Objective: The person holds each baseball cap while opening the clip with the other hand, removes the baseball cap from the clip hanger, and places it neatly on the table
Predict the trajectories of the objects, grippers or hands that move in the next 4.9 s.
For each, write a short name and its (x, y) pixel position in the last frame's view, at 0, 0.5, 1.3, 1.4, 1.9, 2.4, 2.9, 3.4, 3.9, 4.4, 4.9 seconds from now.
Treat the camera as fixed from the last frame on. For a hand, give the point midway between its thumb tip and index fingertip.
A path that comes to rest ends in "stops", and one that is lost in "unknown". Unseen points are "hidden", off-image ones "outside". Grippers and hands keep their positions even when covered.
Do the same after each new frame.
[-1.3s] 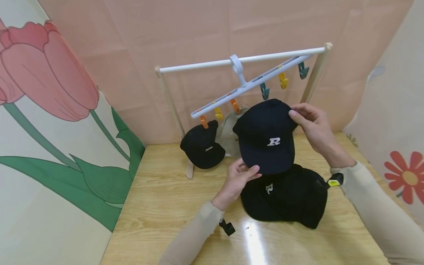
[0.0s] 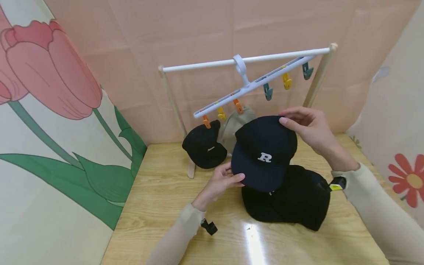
navy baseball cap with white R: (264, 152) (264, 155) (263, 159) (263, 160) (262, 162) (260, 162) (258, 164) (256, 171) (256, 175) (256, 178) (257, 181)
left hand: (252, 172) (251, 171) (241, 171) (241, 171) (236, 173) (232, 167) (226, 169) (224, 172) (225, 176) (226, 178) (228, 180)
right hand: (289, 118) (290, 121) (293, 127) (295, 129) (296, 133) (297, 137) (296, 143) (294, 149) (291, 154) (290, 159) (291, 161)

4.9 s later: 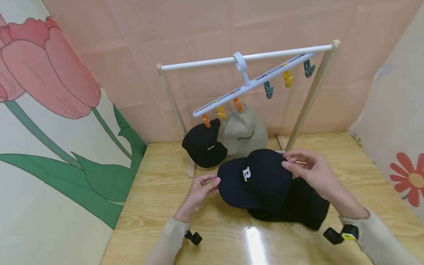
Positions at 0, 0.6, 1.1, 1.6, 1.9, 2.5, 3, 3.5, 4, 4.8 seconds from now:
navy baseball cap with white R: (257, 180) (259, 182) (258, 184) (260, 185) (261, 186) (263, 188) (263, 190) (262, 191) stops
left hand: (228, 179) (231, 180) (230, 180) (232, 181) (234, 181) (239, 186) (240, 188) (239, 191) (236, 193) (235, 193)
right hand: (291, 161) (295, 162) (293, 164) (294, 165) (296, 166) (296, 168) (294, 170) (290, 174) stops

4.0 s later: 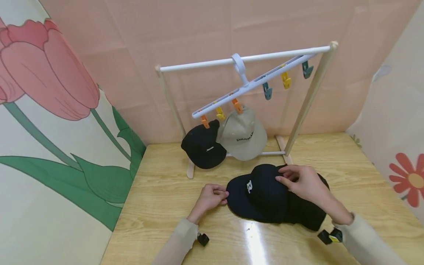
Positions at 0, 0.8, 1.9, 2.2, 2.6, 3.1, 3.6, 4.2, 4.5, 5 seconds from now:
left hand: (236, 194) (234, 194) (235, 167) (239, 157) (242, 145) (244, 132) (242, 121) (243, 114) (245, 113) (245, 110)
right hand: (286, 176) (286, 175) (285, 163) (284, 158) (284, 152) (281, 144) (279, 139) (278, 132) (279, 129) (279, 123)

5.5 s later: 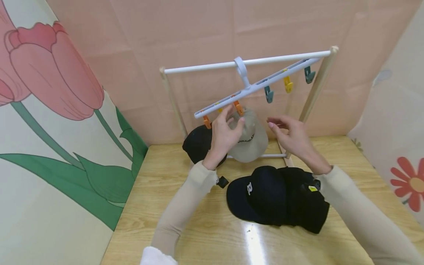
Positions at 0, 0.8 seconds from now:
right hand: (277, 121) (268, 114)

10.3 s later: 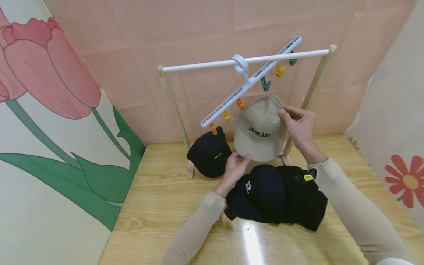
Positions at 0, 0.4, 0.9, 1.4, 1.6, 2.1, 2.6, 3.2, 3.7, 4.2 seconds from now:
beige Colorado baseball cap: (260, 130) (260, 129) (260, 130) (259, 132) (258, 132) (258, 134) (259, 135) (260, 137) (261, 139) (260, 141)
left hand: (257, 156) (257, 155) (255, 153) (252, 152) (250, 151) (247, 152) (245, 153) (241, 150) (236, 149) (234, 149)

